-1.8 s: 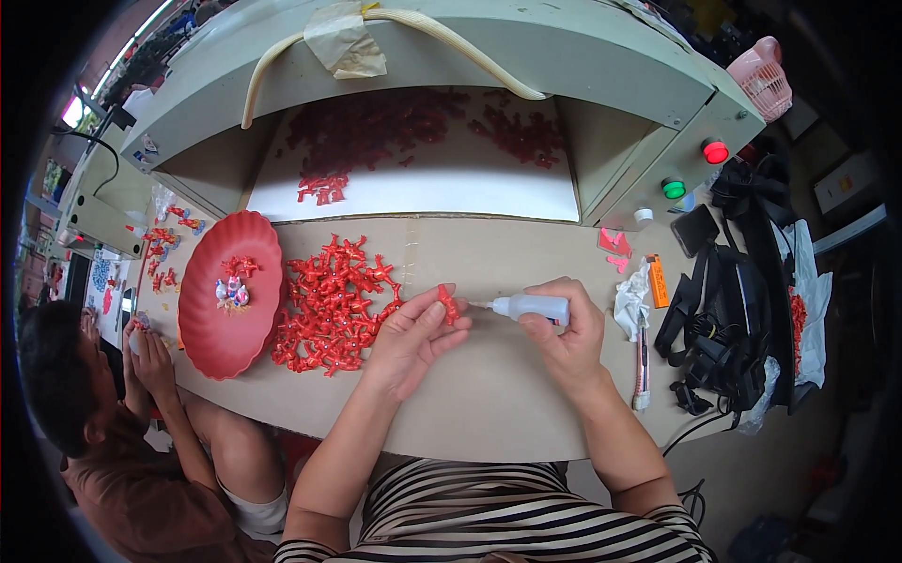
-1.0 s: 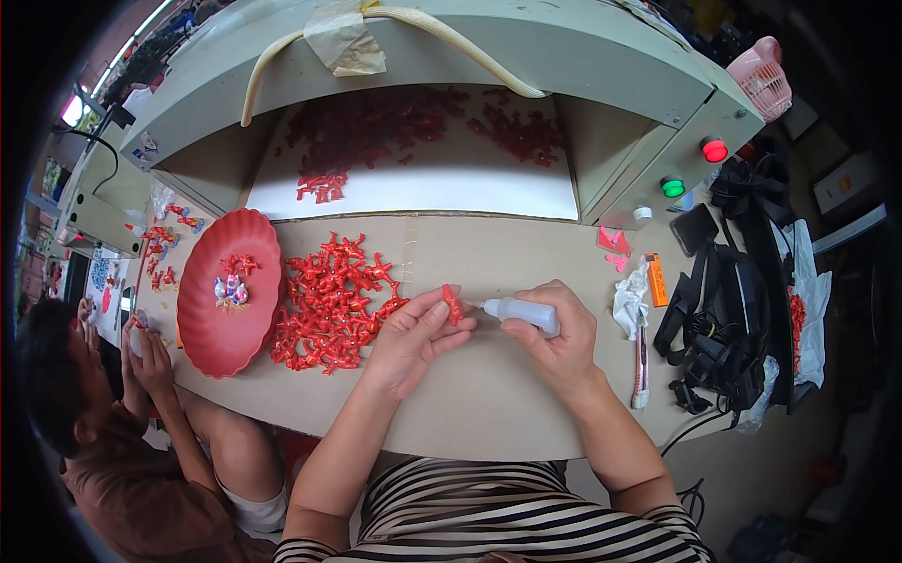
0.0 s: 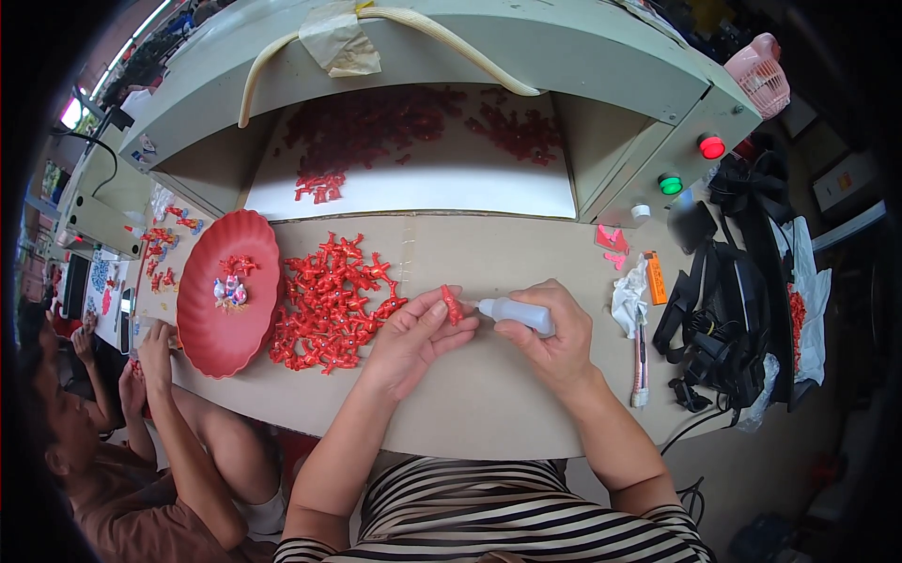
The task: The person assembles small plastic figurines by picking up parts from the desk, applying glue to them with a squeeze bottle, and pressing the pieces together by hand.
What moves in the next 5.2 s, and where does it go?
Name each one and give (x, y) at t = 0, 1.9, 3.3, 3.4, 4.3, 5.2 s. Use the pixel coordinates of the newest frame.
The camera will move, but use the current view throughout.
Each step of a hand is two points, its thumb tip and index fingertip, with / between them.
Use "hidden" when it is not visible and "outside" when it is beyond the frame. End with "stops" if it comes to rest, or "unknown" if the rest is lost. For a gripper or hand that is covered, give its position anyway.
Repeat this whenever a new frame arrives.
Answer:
white squeeze glue bottle: (516, 312) hidden (514, 312) (512, 311) (515, 156) (479, 215)

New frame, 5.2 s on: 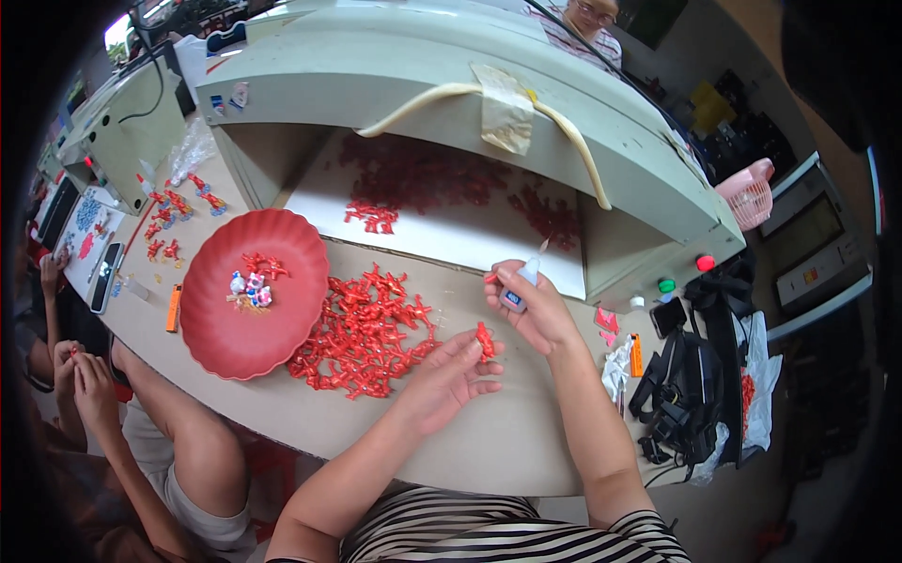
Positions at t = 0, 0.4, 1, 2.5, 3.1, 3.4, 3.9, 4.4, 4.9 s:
white squeeze glue bottle: (521, 283) (540, 342) (527, 366) (456, 201) (536, 335) (553, 360) (535, 383) (535, 380) (533, 374)
small red figurine limb: (490, 279) (501, 342) (483, 349) (543, 254) stops
small red figurine limb: hidden hidden hidden hidden (507, 322) (512, 349) (500, 358) stops
left hand: (474, 348)/(491, 334) (479, 354)/(489, 339) (457, 345)/(469, 338) (483, 358)/(502, 346) (471, 349)/(483, 335) (480, 358)/(489, 345) (478, 361)/(483, 348) stops
right hand: (508, 272)/(498, 273) (522, 336)/(513, 330) (503, 364)/(499, 350) (452, 214)/(451, 193) (522, 327)/(519, 328) (524, 361)/(525, 356) (510, 372)/(516, 364) stops

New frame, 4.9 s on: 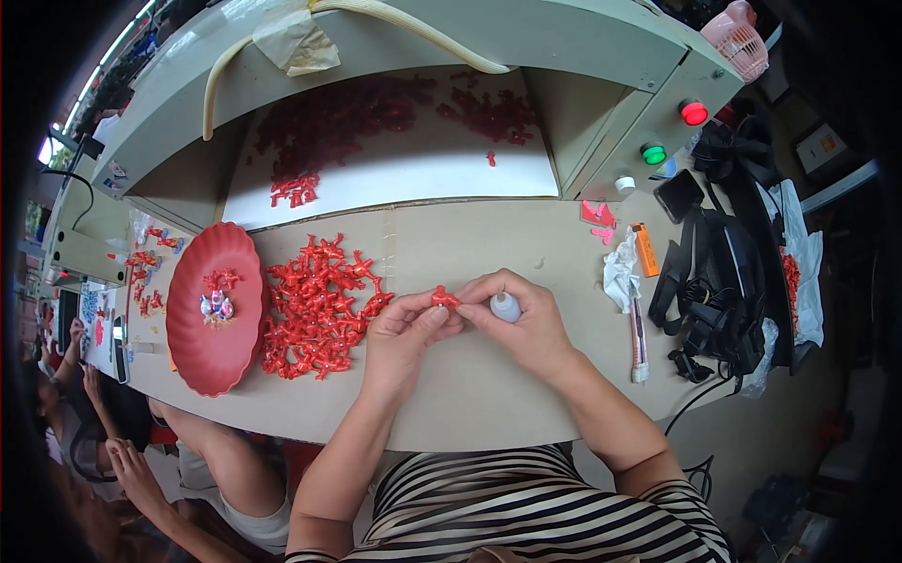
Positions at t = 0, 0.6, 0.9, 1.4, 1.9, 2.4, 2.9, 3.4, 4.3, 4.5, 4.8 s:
white squeeze glue bottle: (505, 305) (507, 301) (509, 303) (507, 305) (508, 298) (519, 306) (520, 295) (520, 296) (528, 292) stops
red plastic figurine body: (441, 297) (444, 300) (444, 302) (444, 300) (444, 298) (463, 305) (464, 297) (464, 298) (470, 294) stops
small red figurine limb: (454, 303) (457, 303) (457, 305) (456, 308) (459, 301) (473, 309) (474, 300) (475, 301) (484, 295) stops
right hand: (469, 313)/(474, 304) (471, 313)/(479, 305) (471, 314)/(479, 305) (472, 317)/(478, 307) (474, 312)/(479, 304) (486, 312)/(496, 304) (486, 305)/(496, 296) (487, 306)/(498, 296) (493, 300)/(504, 291) stops

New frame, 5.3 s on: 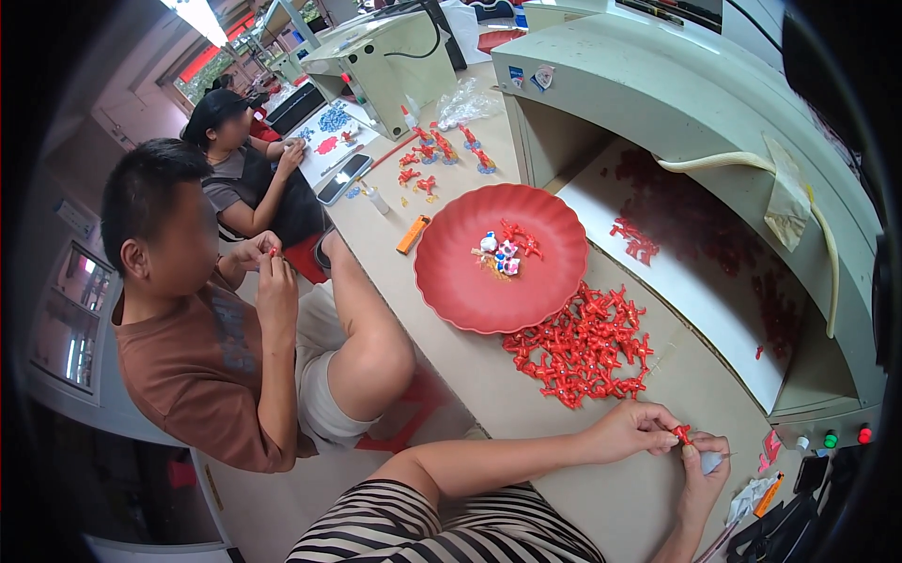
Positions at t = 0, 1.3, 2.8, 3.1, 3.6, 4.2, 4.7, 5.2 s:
white squeeze glue bottle: (710, 462) (706, 461) (696, 460) (695, 460) (697, 458) stops
red plastic figurine body: (682, 434) (677, 433) (664, 430) stops
small red figurine limb: (686, 442) (683, 441) (670, 439) (670, 438) (671, 436) (670, 424) (676, 428) (672, 432)
left hand: (672, 440)/(680, 433) (668, 441)/(676, 434) (655, 438)/(664, 428) (656, 437)/(665, 427) (654, 433)/(661, 425) (656, 415)/(667, 417) (658, 418)/(665, 422) (658, 423)/(660, 427)
right hand: (688, 450)/(699, 449) (685, 450)/(696, 448) (674, 450)/(681, 447) (675, 449)/(681, 448) (673, 448)/(682, 445) (683, 441)/(687, 423) (676, 443)/(680, 425) (675, 444)/(675, 434)

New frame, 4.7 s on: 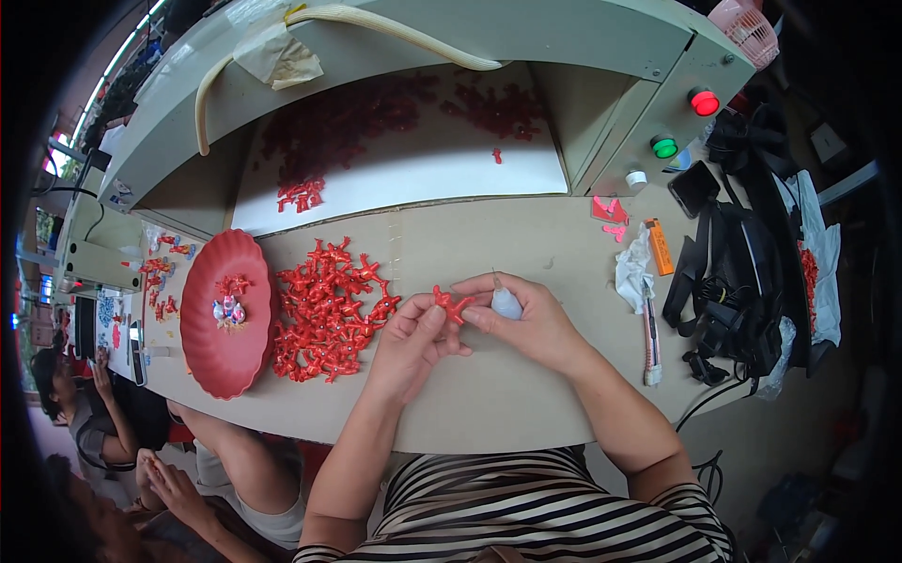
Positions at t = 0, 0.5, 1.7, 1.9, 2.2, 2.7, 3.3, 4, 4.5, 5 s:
white squeeze glue bottle: (506, 303) (512, 299) (512, 304) (532, 289) (522, 274) (531, 276) (518, 297) stops
red plastic figurine body: (451, 308) (454, 309) (450, 309) (438, 294) (436, 299) (440, 299) stops
left hand: (435, 311)/(450, 305) (442, 314)/(452, 313) (439, 305)/(453, 292) (442, 306)/(435, 282) (441, 308)/(437, 285) (448, 310)/(441, 287) (455, 317)/(446, 294) stops
right hand: (474, 314)/(464, 295) (478, 313)/(473, 304) (478, 309)/(472, 292) (510, 278)/(500, 263) (502, 287)/(507, 271) (523, 288)/(533, 264) (500, 311)/(521, 287) stops

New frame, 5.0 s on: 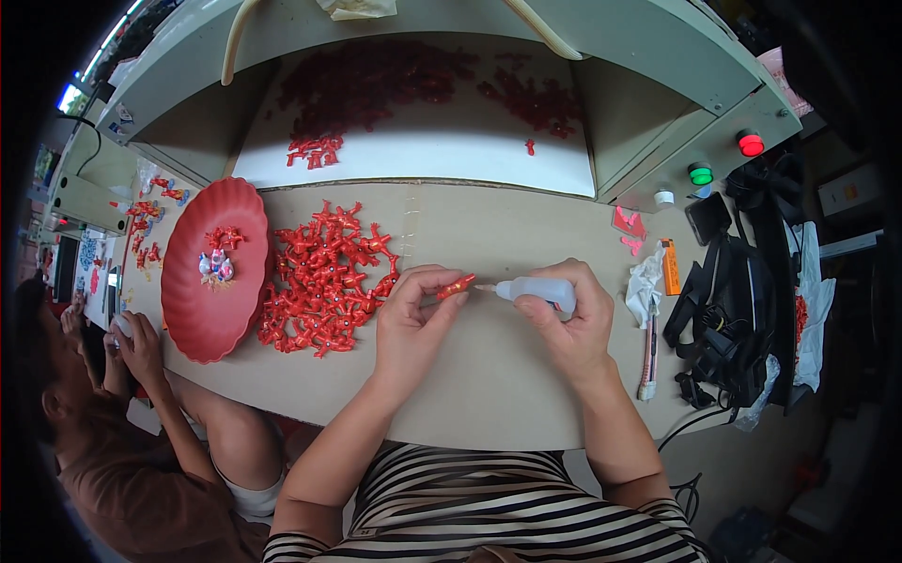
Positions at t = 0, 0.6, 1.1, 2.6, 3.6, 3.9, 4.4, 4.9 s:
white squeeze glue bottle: (537, 293) (537, 292) (539, 292) (535, 292) (545, 146) (559, 142) (553, 269) (537, 290)
small red figurine limb: (530, 146) (530, 146) (530, 146) (530, 146) (526, 142) (527, 143) (522, 240) (488, 279)
right hand: (515, 305)/(540, 285) (515, 303)/(539, 283) (516, 302)/(541, 283) (511, 305)/(536, 285) (544, 158)/(536, 141) (539, 157)/(542, 144) (539, 251)/(523, 235) (509, 283)/(503, 266)

